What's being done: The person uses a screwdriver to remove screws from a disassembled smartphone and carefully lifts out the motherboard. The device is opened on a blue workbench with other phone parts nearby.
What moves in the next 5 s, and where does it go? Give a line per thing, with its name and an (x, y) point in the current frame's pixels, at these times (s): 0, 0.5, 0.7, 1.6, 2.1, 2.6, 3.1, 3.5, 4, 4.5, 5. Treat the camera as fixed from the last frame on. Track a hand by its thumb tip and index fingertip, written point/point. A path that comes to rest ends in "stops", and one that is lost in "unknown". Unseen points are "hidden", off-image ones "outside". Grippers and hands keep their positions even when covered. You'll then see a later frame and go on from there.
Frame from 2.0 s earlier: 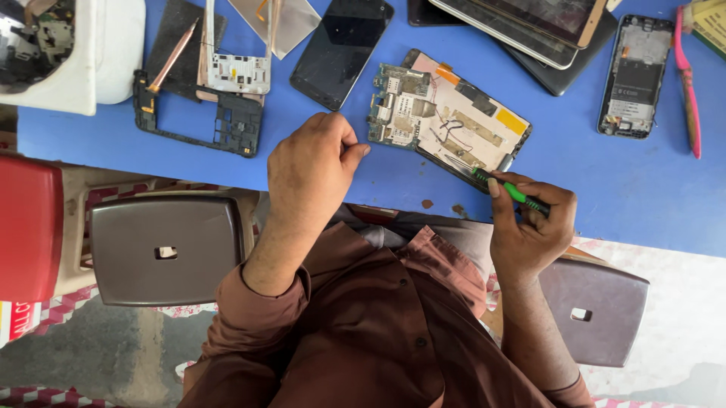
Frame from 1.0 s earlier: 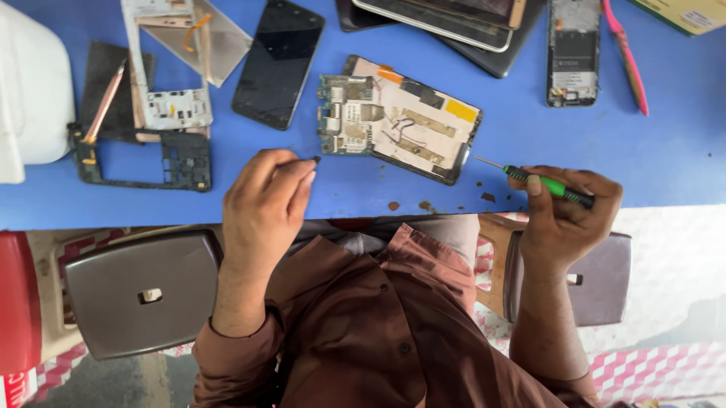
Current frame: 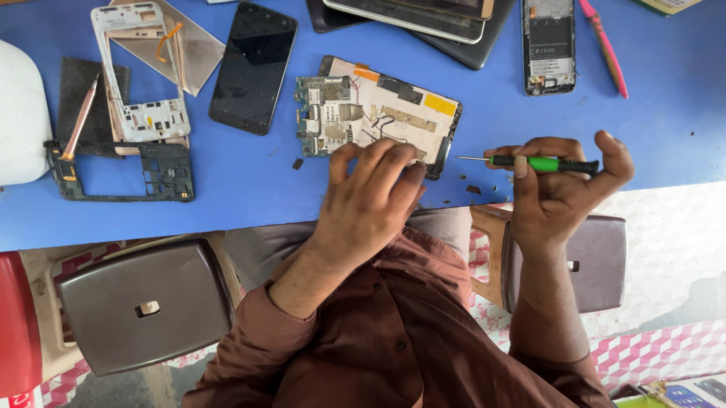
green and black screwdriver: (541, 164) (538, 110) (531, 117) (491, 122) (487, 131) (490, 128) (492, 116) (487, 120) (489, 123) (492, 126) (530, 126)
left hand: (424, 187)/(414, 169) (450, 184)/(440, 146) (449, 183)/(439, 149) (447, 179)/(436, 145) (445, 180)/(434, 145) (447, 184)/(435, 151) stops
right hand: (518, 153)/(554, 132) (516, 110)/(583, 75) (512, 118)/(579, 80) (470, 122)/(520, 86) (470, 130)/(508, 104) (476, 131)/(516, 99) (463, 142)/(519, 83) (475, 128)/(511, 96) (459, 125)/(521, 84) (479, 129)/(517, 93) (510, 124)/(585, 98)

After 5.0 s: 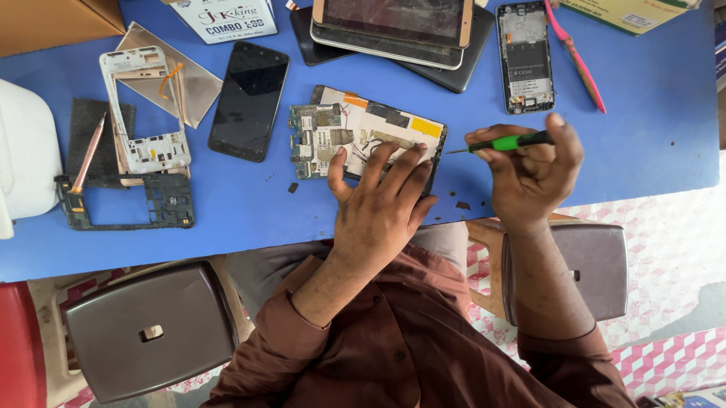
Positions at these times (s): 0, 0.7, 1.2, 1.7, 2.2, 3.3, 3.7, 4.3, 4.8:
green and black screwdriver: (505, 143) (499, 146) (492, 149) (469, 153) (496, 151) (534, 128) (525, 113) (527, 113) (516, 155)
left hand: (436, 198)/(424, 169) (436, 194)/(430, 168) (436, 195)/(428, 169) (435, 194)/(427, 168) (422, 166)/(421, 150) (415, 171)/(410, 168) (251, 192)/(241, 194) (246, 186)/(241, 181) (336, 200)/(321, 194)
right hand: (489, 141)/(550, 115) (481, 148)/(544, 119) (473, 153)/(531, 124) (449, 154)/(499, 131) (477, 153)/(547, 129) (510, 127)/(594, 103) (507, 132)/(563, 101) (507, 130)/(565, 97) (497, 154)/(577, 131)

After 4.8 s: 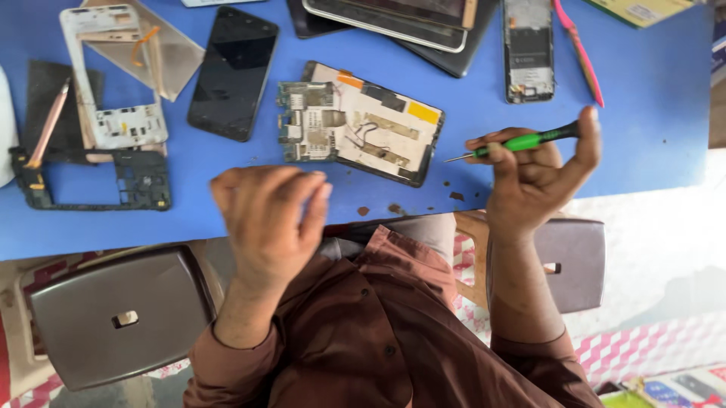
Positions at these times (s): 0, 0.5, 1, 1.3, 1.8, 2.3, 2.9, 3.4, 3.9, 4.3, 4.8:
green and black screwdriver: (521, 143) (514, 153) (507, 153) (490, 164) (498, 166) (497, 172) (497, 174) (500, 162) (504, 147) (529, 143) (535, 143)
left hand: (332, 183)/(316, 176) (424, 193)/(418, 168) (416, 183)/(409, 173) (401, 173)/(408, 160) (403, 169)/(407, 158) (397, 170)/(400, 167) (404, 173)/(404, 167) (402, 172)/(406, 169) (416, 178)/(411, 169) (414, 175)/(413, 167) (409, 166)/(417, 153)
right hand: (501, 140)/(587, 120) (494, 152)/(569, 130) (487, 151)/(558, 123) (470, 165)/(526, 139) (478, 161)/(531, 156) (477, 164)/(532, 158) (476, 165)/(530, 165) (483, 154)/(535, 149) (484, 140)/(532, 127) (519, 133)/(557, 115) (525, 135)/(559, 115)

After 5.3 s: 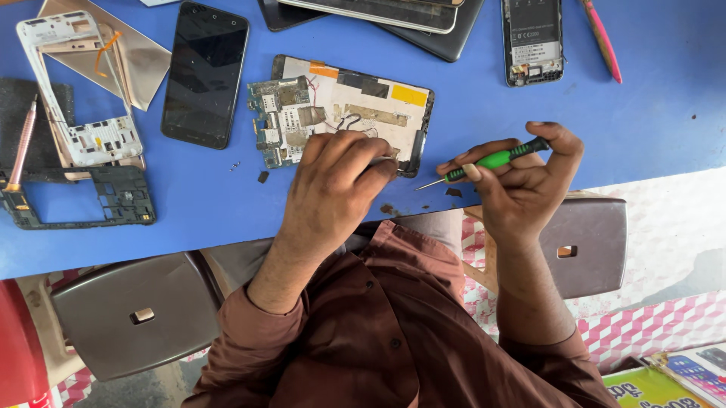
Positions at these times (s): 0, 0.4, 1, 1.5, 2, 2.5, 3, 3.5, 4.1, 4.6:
green and black screwdriver: (495, 160) (507, 152) (509, 119) (512, 90) (509, 86) (531, 122) (463, 171) (464, 172) (459, 175) (417, 179)
left hand: (388, 177)/(387, 169) (385, 170)/(383, 164) (395, 173)/(384, 165) (402, 177)/(390, 160) (431, 168)/(409, 126) (404, 152)/(401, 143) (381, 173)/(373, 172) (378, 171)/(376, 165) stops
right hand: (477, 156)/(529, 135) (489, 141)/(547, 129) (494, 113)/(552, 81) (492, 85)/(555, 52) (491, 80)/(552, 50) (520, 108)/(597, 75) (450, 170)/(512, 151) (452, 170)/(512, 153) (445, 175)/(505, 155) (390, 178)/(431, 154)

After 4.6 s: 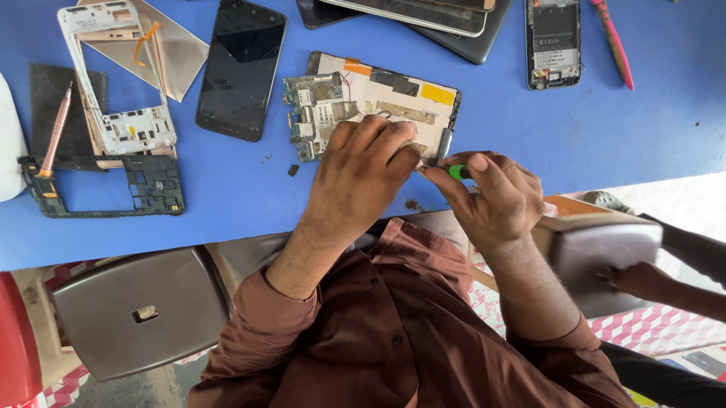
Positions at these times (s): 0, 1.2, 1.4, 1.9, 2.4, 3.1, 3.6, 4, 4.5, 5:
green and black screwdriver: (457, 172) (453, 173) (447, 174) (445, 173) (446, 179) (462, 175) (469, 174) (482, 168) (514, 160) (497, 169)
left hand: (413, 166)/(408, 158) (411, 166)/(409, 160) (411, 167)/(404, 162) (415, 166)/(403, 161) (410, 166)/(410, 158) (417, 175)/(409, 176) (430, 184)/(411, 180) (427, 185)/(413, 175) (416, 175)/(418, 164) (416, 171)/(415, 158)
right hand: (424, 173)/(480, 146) (433, 191)/(466, 154) (433, 174)/(461, 155) (441, 176)/(457, 157) (430, 197)/(458, 171) (452, 175)/(485, 160) (457, 172)/(504, 152) (473, 170)/(531, 147) (497, 159)/(580, 137) (480, 167)/(555, 150)

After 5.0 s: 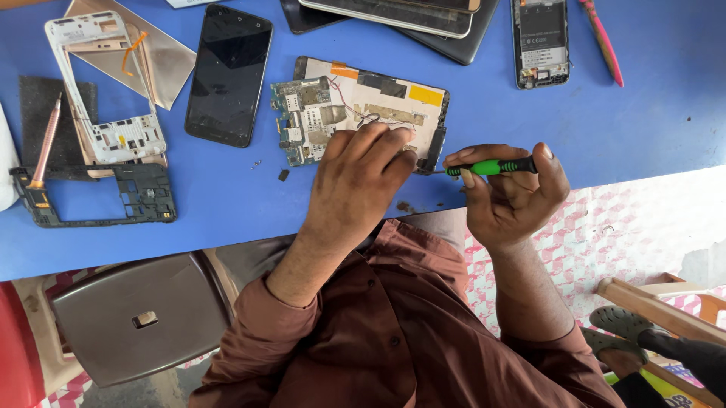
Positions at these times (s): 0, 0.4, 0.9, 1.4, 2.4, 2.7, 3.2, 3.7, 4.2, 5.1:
green and black screwdriver: (485, 168) (489, 162) (492, 148) (495, 145) (487, 166) (482, 174) (479, 173) (480, 164) (484, 157) (503, 153)
right hand: (469, 166)/(541, 147) (473, 162)/(547, 140) (476, 151)/(549, 123) (476, 148)/(548, 121) (470, 164)/(536, 151) (464, 172)/(530, 163) (461, 171)/(523, 160) (464, 164)/(528, 146) (468, 156)/(536, 135) (485, 152)/(554, 136)

